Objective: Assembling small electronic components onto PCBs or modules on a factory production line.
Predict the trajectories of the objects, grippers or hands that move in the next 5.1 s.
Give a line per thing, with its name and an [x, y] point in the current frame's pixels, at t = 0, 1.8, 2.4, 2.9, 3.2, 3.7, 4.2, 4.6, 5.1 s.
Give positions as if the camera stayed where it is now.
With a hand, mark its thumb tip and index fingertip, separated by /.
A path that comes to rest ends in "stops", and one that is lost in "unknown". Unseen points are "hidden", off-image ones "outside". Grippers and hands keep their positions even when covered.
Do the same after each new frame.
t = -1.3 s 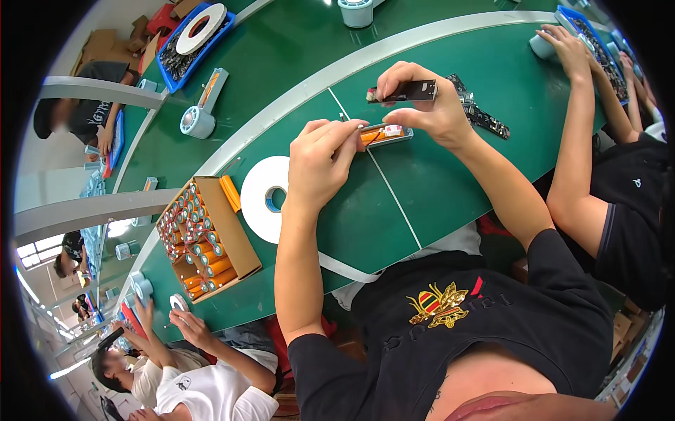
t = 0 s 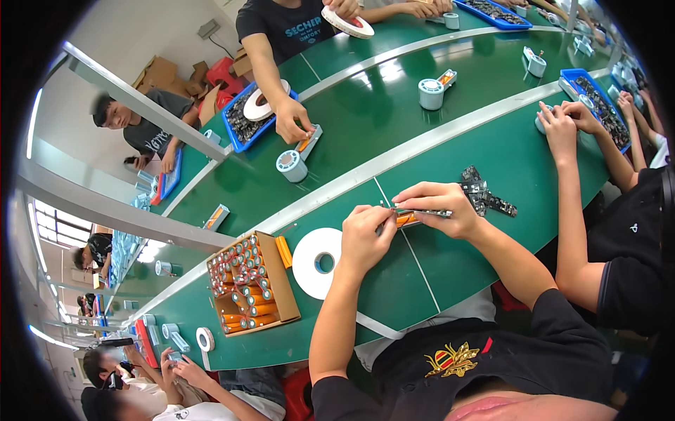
narrow black circuit board: [422, 213] [423, 186] [419, 200] [420, 207] [419, 208] [426, 193] [422, 196] [420, 211] [419, 209]
left hand: [392, 217]/[393, 213] [397, 213]/[397, 207] [390, 207]/[386, 205] [388, 206]/[387, 205] [384, 211]/[385, 206] [382, 201]/[375, 200] [390, 204]/[385, 202] [393, 201]/[389, 203] [392, 200]/[392, 201]
right hand: [416, 216]/[402, 205] [420, 185]/[406, 183] [415, 202]/[400, 193] [415, 210]/[400, 199] [417, 213]/[400, 205] [422, 199]/[410, 193] [418, 200]/[405, 193] [418, 210]/[402, 199] [418, 208]/[400, 198]

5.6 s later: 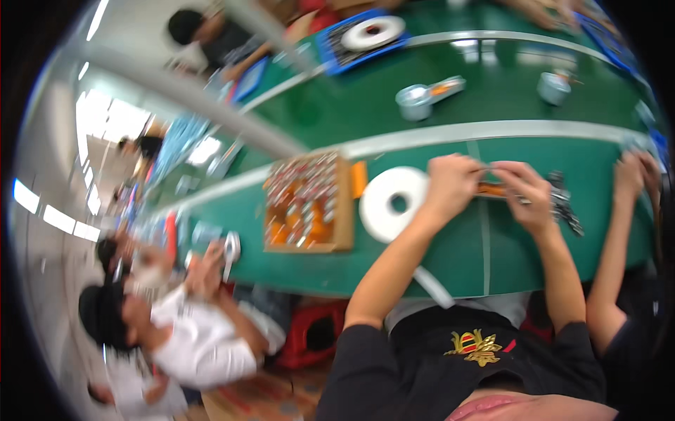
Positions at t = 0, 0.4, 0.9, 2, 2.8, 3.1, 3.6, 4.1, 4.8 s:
narrow black circuit board: [508, 185] [510, 186] [507, 188] [511, 184] [508, 186] [504, 181] [498, 184] [495, 182] [502, 186]
left hand: [478, 175]/[483, 171] [477, 180]/[477, 179] [478, 179]/[474, 181] [480, 180]/[479, 176] [475, 187]/[477, 180] [473, 182]/[475, 175] [473, 190]/[474, 175] [478, 192]/[472, 186] [475, 188]/[473, 186]

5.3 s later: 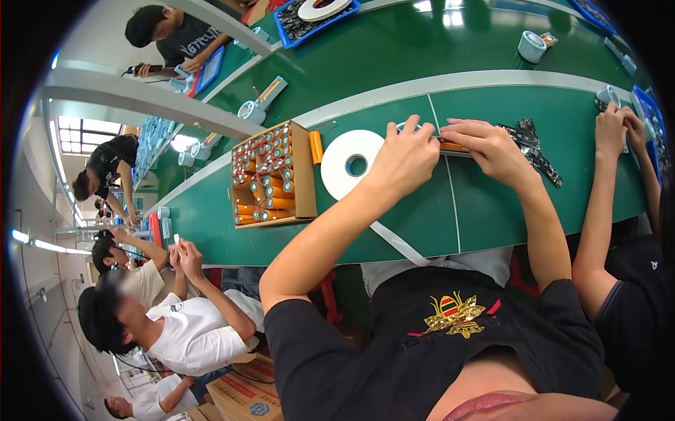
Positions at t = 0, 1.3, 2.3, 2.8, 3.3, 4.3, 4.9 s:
light blue handheld fan housing with orange battery: [445, 144] [426, 147] [421, 145] [423, 144] [419, 146] [409, 140] [406, 142]
narrow black circuit board: [460, 141] [445, 150] [446, 146] [445, 141] [445, 143] [433, 141] [431, 142]
left hand: [418, 153]/[424, 142] [414, 151]/[423, 142] [422, 168]/[412, 148] [421, 185]/[414, 151] [416, 200]/[417, 150] [418, 162]/[411, 151] [395, 189]/[409, 148]
right hand: [467, 145]/[445, 131] [457, 156]/[442, 143] [448, 157]/[440, 146] [445, 156]/[436, 141] [445, 157]/[437, 142] [433, 146]/[430, 136] [430, 154]/[425, 139]

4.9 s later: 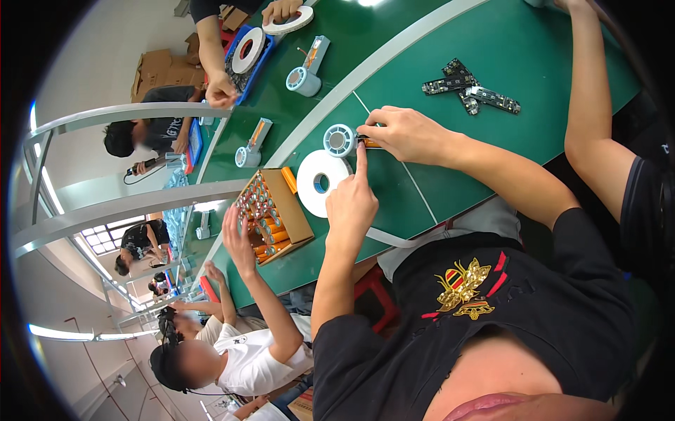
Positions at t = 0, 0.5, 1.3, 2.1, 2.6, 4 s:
light blue handheld fan housing with orange battery: [354, 141] [348, 142] [351, 141] [342, 147] [334, 152] [260, 89]
narrow black circuit board: [371, 133] [367, 139] [368, 137] [366, 140] [354, 148] hidden
left hand: [362, 187]/[358, 146] [356, 171]/[359, 138] [353, 173]/[363, 145] [354, 160]/[355, 125] [356, 162]/[355, 130] [295, 64]/[267, 65]
right hand: [375, 144]/[365, 133] [373, 144]/[363, 132] [374, 146]/[364, 133] [381, 147]/[365, 140] [391, 147]/[359, 132] [446, 84]/[451, 74]

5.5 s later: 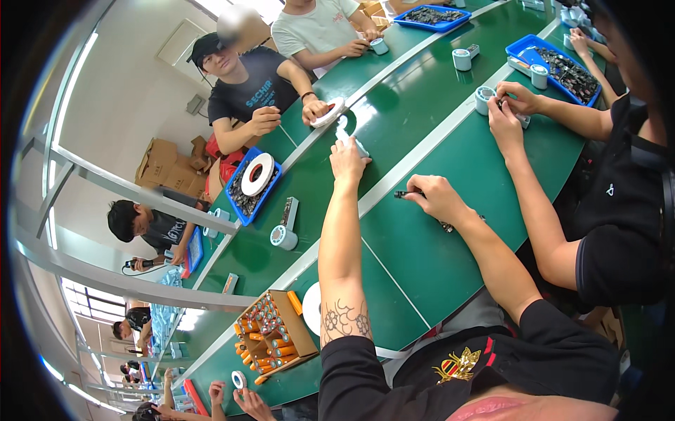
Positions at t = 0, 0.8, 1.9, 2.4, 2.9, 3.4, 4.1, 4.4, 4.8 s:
light blue handheld fan housing with orange battery: [354, 146] [387, 263] [374, 249] stops
narrow black circuit board: [409, 194] [408, 187] [402, 195] [391, 215] [391, 225] [385, 230] [385, 233] [387, 237] [383, 233]
left hand: [366, 161]/[349, 138] [383, 277]/[386, 250] [379, 249]/[384, 247] [373, 245]/[372, 242] [373, 244]/[372, 245] [367, 243]/[367, 245] [368, 243]/[367, 241] [360, 251]/[357, 246] [362, 249]/[360, 243]
right hand: [407, 195]/[413, 191] [404, 186]/[400, 178] [399, 191]/[392, 189] [391, 212]/[389, 202] [394, 227]/[382, 220] [390, 234]/[371, 229] [388, 238]/[370, 236] [382, 249]/[365, 246] [383, 242]/[366, 237]

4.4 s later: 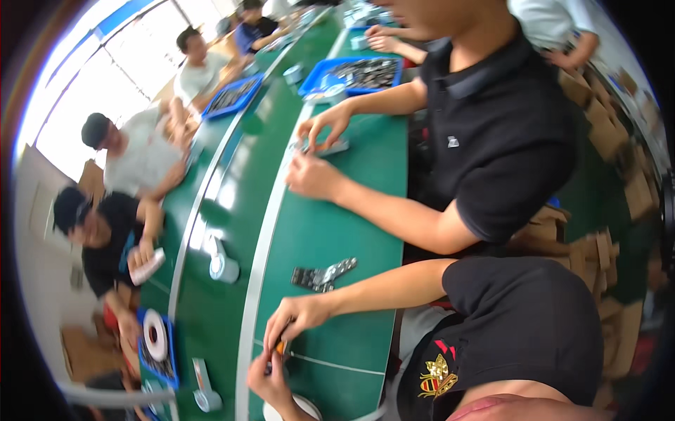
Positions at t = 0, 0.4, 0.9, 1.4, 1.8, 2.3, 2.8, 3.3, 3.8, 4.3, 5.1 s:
narrow black circuit board: [283, 330] [278, 328] [269, 317] [270, 328] [274, 314] [275, 317] [275, 318] [276, 320] [283, 327] stops
left hand: [275, 352]/[270, 349] [275, 350]/[271, 346] [302, 360]/[285, 349] [275, 356]/[275, 353] [278, 351]/[277, 347] [274, 360]/[273, 343] [283, 349]/[277, 345] [274, 346]/[272, 347] [270, 344]/[269, 344] [271, 342]/[267, 339] [281, 348]/[274, 345]
right hand: [287, 342]/[271, 348] [285, 335]/[268, 339] [271, 320]/[278, 326] [273, 325]/[275, 329] [274, 318]/[278, 324] [274, 319]/[278, 325] [274, 321]/[277, 326] [278, 324]/[276, 327] [286, 332]/[275, 331] [294, 332]/[282, 332] [286, 331]/[280, 335]

